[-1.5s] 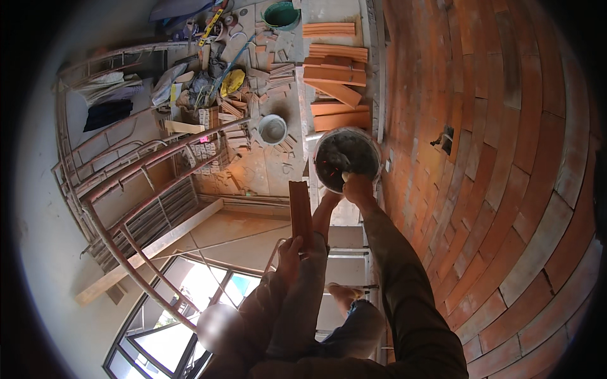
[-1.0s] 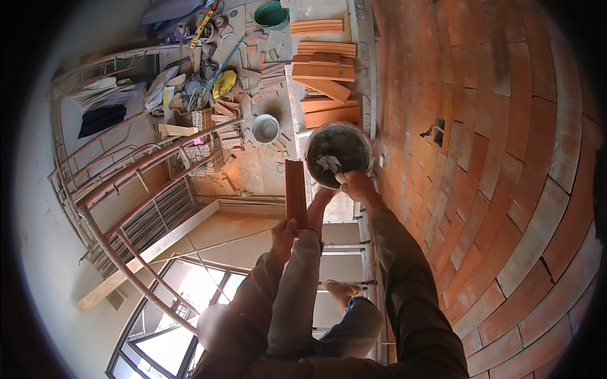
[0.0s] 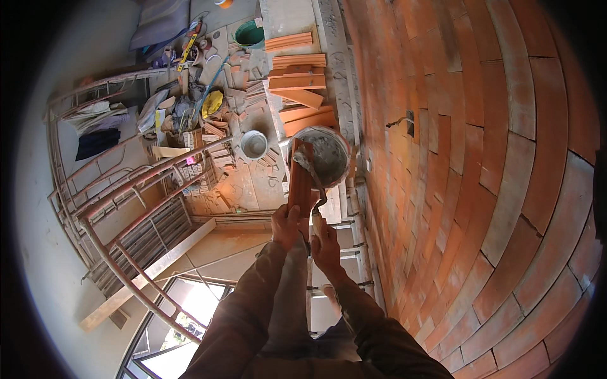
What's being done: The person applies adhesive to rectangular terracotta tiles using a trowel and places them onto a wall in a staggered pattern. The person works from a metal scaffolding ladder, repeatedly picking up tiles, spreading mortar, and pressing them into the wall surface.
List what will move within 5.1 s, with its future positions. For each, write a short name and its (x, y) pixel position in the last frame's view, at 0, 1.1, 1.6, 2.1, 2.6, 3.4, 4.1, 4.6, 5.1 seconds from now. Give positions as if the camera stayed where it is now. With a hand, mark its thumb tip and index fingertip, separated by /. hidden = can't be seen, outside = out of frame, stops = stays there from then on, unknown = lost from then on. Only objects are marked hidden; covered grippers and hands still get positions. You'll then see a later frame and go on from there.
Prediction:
rectangular terracotta tile: (301, 178) (290, 188) (282, 188) (275, 197) (273, 195) (290, 179) (277, 193) stops
wooden-handled trowel: (322, 197) (314, 211) (330, 214) (320, 165) (317, 173) (318, 195) (329, 171) (317, 174) (314, 173)
left hand: (296, 207)/(298, 211) (281, 214)/(285, 213) (275, 210)/(282, 211) (268, 223)/(275, 224) (268, 221)/(275, 221) (284, 199)/(291, 204) (270, 218)/(277, 219) stops
right hand: (314, 238)/(324, 218) (340, 230)/(326, 230) (350, 226)/(341, 232) (322, 172)/(324, 172) (317, 180)/(320, 178) (320, 232)/(327, 215) (327, 180)/(332, 179) (317, 177)/(322, 188) (319, 179)/(316, 182)

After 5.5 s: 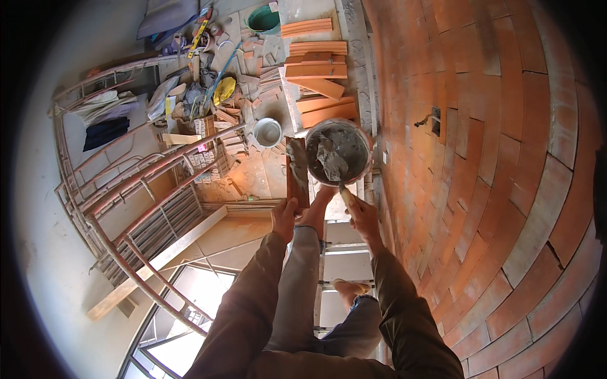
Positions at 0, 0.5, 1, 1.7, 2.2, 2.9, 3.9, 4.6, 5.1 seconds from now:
rectangular terracotta tile: (297, 173) (310, 176) (307, 167) (294, 191) (295, 188) (296, 187) (302, 179) (314, 169) (314, 183)
wooden-handled trowel: (340, 181) (341, 200) (351, 227) (337, 155) (352, 159) (341, 161) (348, 189) (364, 233) (342, 218)
left hand: (294, 199)/(299, 203) (305, 199)/(312, 203) (297, 196)/(303, 199) (286, 220)/(293, 223) (285, 217)/(292, 217) (287, 217)/(293, 218) (297, 205)/(302, 205) (299, 199)/(308, 197) (297, 215)/(309, 214)
right hand: (350, 199)/(347, 195) (335, 240)/(345, 224) (353, 259)/(360, 244) (337, 163)/(340, 159) (345, 167)/(356, 161) (341, 170)/(345, 166) (352, 220)/(356, 208) (358, 269)/(366, 256) (338, 256)/(346, 242)

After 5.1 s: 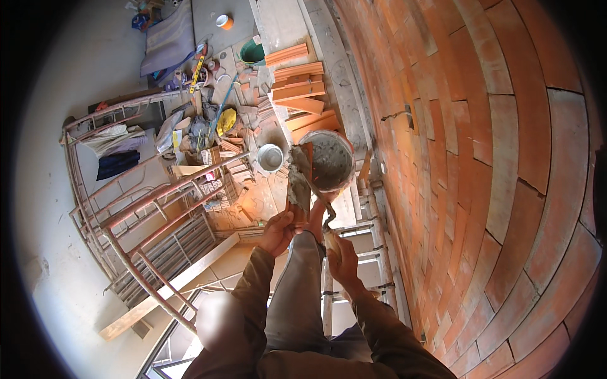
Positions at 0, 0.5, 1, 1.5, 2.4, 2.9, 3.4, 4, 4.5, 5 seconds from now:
rectangular terracotta tile: (300, 183) (299, 187) (292, 176) (303, 180) (300, 188) (303, 190) (307, 195) (305, 185) (303, 182) (290, 182)
wooden-handled trowel: (331, 214) (333, 217) (347, 235) (333, 230) (341, 193) (351, 202) (347, 208) (343, 231) (345, 237) (330, 181)
left hand: (288, 212)/(299, 210) (284, 214)/(292, 218) (275, 205)/(282, 211) (287, 209)/(296, 211) (284, 216)/(282, 216) (289, 216)/(291, 220) (292, 217)/(297, 221) (294, 203)/(299, 209) (286, 201)/(293, 203) (279, 210)/(285, 212)
right hand: (330, 250)/(337, 235) (360, 237)/(350, 232) (373, 249)/(366, 246) (339, 250)/(341, 239) (347, 232)/(351, 214) (355, 238)/(361, 222) (353, 242)/(358, 227) (351, 265)/(355, 249) (355, 264)/(357, 252) (330, 184)/(331, 192)

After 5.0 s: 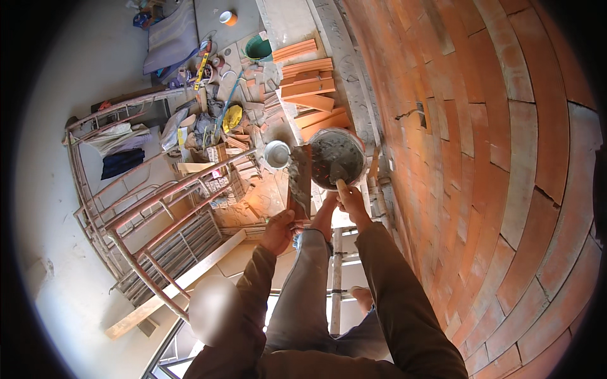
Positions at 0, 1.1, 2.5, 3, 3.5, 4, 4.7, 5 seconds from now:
rectangular terracotta tile: (300, 182) hidden hidden hidden outside outside outside outside
right hand: (339, 183)/(340, 190) outside unknown

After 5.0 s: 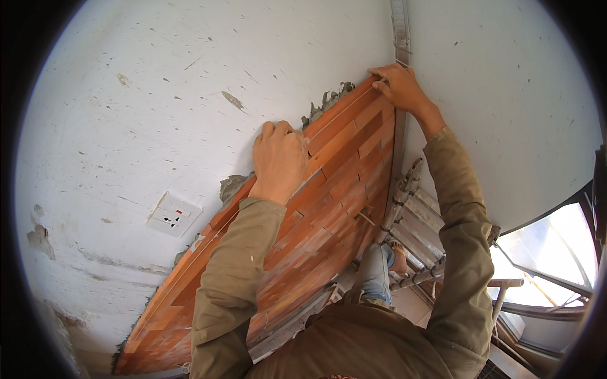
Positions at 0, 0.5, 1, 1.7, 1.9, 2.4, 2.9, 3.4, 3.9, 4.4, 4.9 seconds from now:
left hand: (305, 141)/(299, 139) (303, 139)/(296, 142) (300, 135)/(294, 137) stops
right hand: (376, 82)/(372, 70) (372, 92)/(378, 80) (370, 91)/(374, 83) (349, 112)/(379, 84) (338, 124)/(378, 92) (340, 122)/(378, 91) (339, 119)/(379, 90) (342, 118)/(378, 89) (342, 122)/(379, 90) (342, 119)/(380, 88) (338, 124)/(379, 89)

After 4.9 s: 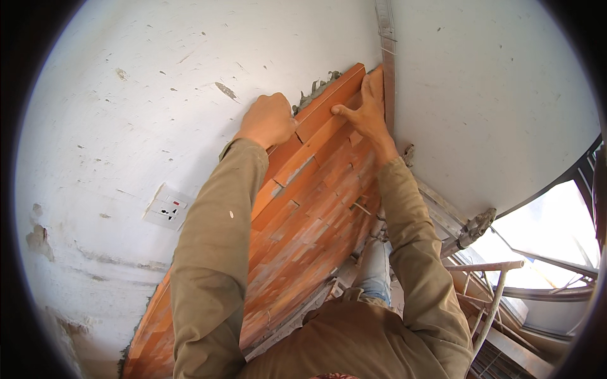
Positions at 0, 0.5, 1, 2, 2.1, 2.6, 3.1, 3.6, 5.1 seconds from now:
left hand: (292, 123)/(283, 124) (293, 122)/(284, 121) (292, 122)/(285, 121) (279, 113)/(279, 125) (279, 114)/(279, 125) (292, 120)/(281, 122) (291, 119)/(281, 121) (284, 114)/(281, 118) (294, 128)/(288, 119)
right hand: (328, 113)/(366, 78) (323, 124)/(365, 82) (301, 145)/(334, 113) (302, 142)/(332, 113) (302, 142)/(332, 114) (303, 141)/(332, 114) (305, 141)/(333, 113) (308, 139)/(334, 113) (311, 146)/(325, 127)

